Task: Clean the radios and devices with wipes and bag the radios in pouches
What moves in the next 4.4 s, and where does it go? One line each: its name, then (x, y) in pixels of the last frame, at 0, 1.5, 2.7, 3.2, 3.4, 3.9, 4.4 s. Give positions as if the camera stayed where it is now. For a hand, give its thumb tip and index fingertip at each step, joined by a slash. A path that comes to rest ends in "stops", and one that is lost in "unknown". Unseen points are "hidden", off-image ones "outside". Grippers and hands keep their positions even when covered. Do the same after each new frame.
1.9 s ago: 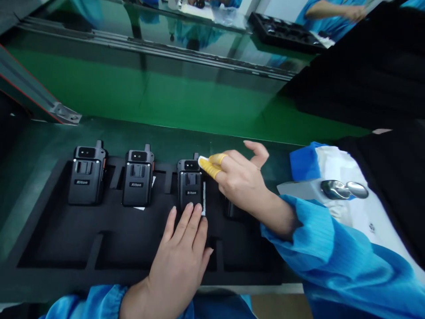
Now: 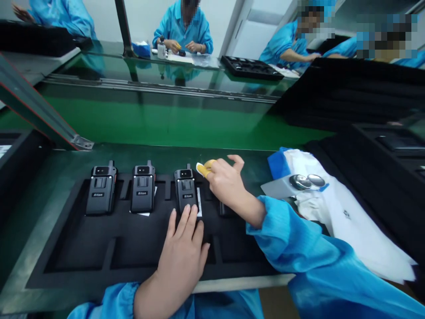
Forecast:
white cleaning wipe: (199, 167) (195, 192) (203, 162) (138, 167) (145, 169) (149, 155) (153, 166)
left hand: (206, 236)/(204, 220) (206, 237)/(202, 222) (157, 231)/(156, 214) stops
right hand: (204, 169)/(200, 175) (204, 196)/(202, 201) (208, 164)/(198, 165) (142, 170)/(145, 175) (152, 169)/(153, 174) (149, 157)/(149, 161) (161, 167)/(162, 172)

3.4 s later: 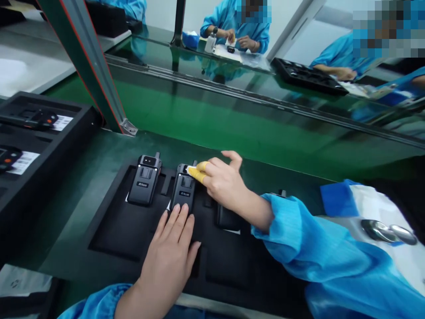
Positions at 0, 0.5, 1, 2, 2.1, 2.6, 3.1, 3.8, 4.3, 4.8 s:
white cleaning wipe: (190, 169) (198, 155) (199, 168) (203, 148) (186, 160) (202, 174) (199, 192) (145, 156) (158, 155) (144, 158)
left hand: (195, 236)/(193, 216) (197, 238)/(195, 217) (197, 238)/(195, 217) (195, 238)/(194, 218) (195, 238)/(193, 218) (195, 240)/(194, 219) (195, 239)/(193, 219) (152, 219)/(149, 200) stops
right hand: (200, 171)/(196, 176) (200, 158)/(195, 162) (210, 172)/(206, 176) (205, 149)/(202, 157) (195, 160)/(191, 164) (212, 181)/(205, 184) (208, 197)/(202, 199) (151, 156)/(151, 163) (164, 157)/(162, 162) (151, 156)/(155, 164)

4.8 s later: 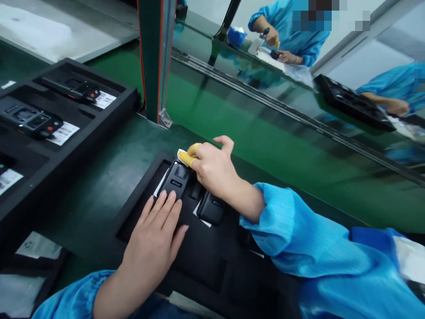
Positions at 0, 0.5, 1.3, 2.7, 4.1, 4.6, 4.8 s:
white cleaning wipe: (181, 155) (175, 177) (200, 182) (192, 157) (361, 317) stops
right hand: (192, 155)/(188, 163) (186, 180)/(181, 181) (207, 186)/(203, 191) (202, 163)/(200, 172) outside outside outside

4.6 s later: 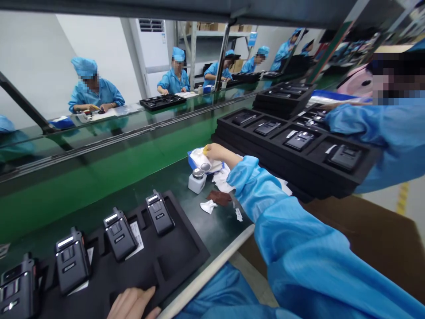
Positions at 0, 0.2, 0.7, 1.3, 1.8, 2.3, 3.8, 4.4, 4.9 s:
white cleaning wipe: (199, 156) (198, 156) (185, 151) (139, 247) (136, 249) (138, 253) (143, 248) (155, 238) (203, 170)
right hand: (200, 154)/(202, 152) (200, 152)/(202, 151) (186, 146)/(190, 148) (142, 236)/(142, 209) (146, 242)/(140, 222) (149, 237)/(143, 221) (146, 244)/(139, 243) (159, 253)/(156, 240) (206, 172)/(202, 173)

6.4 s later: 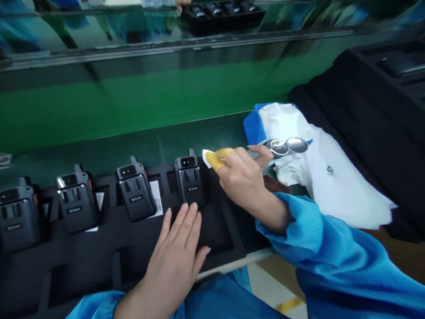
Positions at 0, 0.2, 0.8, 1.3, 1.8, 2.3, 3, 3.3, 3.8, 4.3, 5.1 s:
white cleaning wipe: (207, 158) (197, 187) (298, 142) (227, 142) (127, 172) (137, 166) (155, 192) (126, 177) (67, 180) (72, 179) (101, 197)
left hand: (202, 239)/(202, 213) (205, 242)/(202, 213) (203, 242)/(201, 214) (152, 251)/(153, 225) (152, 244)/(153, 218) (153, 243)/(155, 218) (152, 243)/(152, 220) (123, 255)/(128, 230) (92, 247)/(94, 224) (92, 248)/(95, 224) (91, 249)/(94, 230)
right hand: (218, 163)/(213, 174) (209, 190)/(202, 194) (313, 153)/(288, 154) (244, 158)/(233, 158) (137, 172)/(144, 176) (144, 166)/(151, 173) (164, 193)/(167, 201) (135, 178)/(141, 185) (75, 179)/(92, 182) (78, 178)/(95, 183) (102, 197)/(114, 200)

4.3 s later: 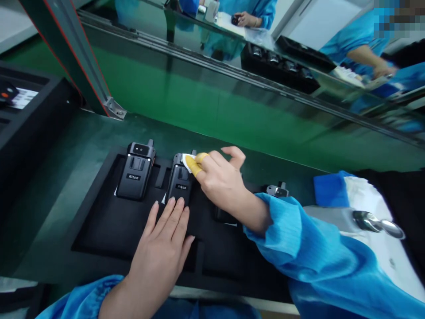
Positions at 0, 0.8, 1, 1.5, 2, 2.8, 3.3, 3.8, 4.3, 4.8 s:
white cleaning wipe: (187, 161) (202, 189) (192, 166) (133, 152) (130, 151) (149, 179) outside (313, 223) (330, 241) (330, 241)
black handheld radio: (276, 191) (276, 191) (276, 191) (276, 191) (276, 191) (276, 191) (276, 191) (276, 191) (269, 206) (284, 211)
left hand: (191, 233)/(189, 209) (189, 233)/(187, 215) (183, 236)/(182, 217) (139, 216)/(137, 196) stops
right hand: (198, 165)/(197, 173) (212, 191)/(208, 196) (212, 168)/(200, 172) (141, 151)/(148, 160) (140, 151)/(148, 159) (159, 180)/(161, 186) outside (326, 239)/(308, 230) (255, 236)/(286, 217) (279, 231)/(291, 214)

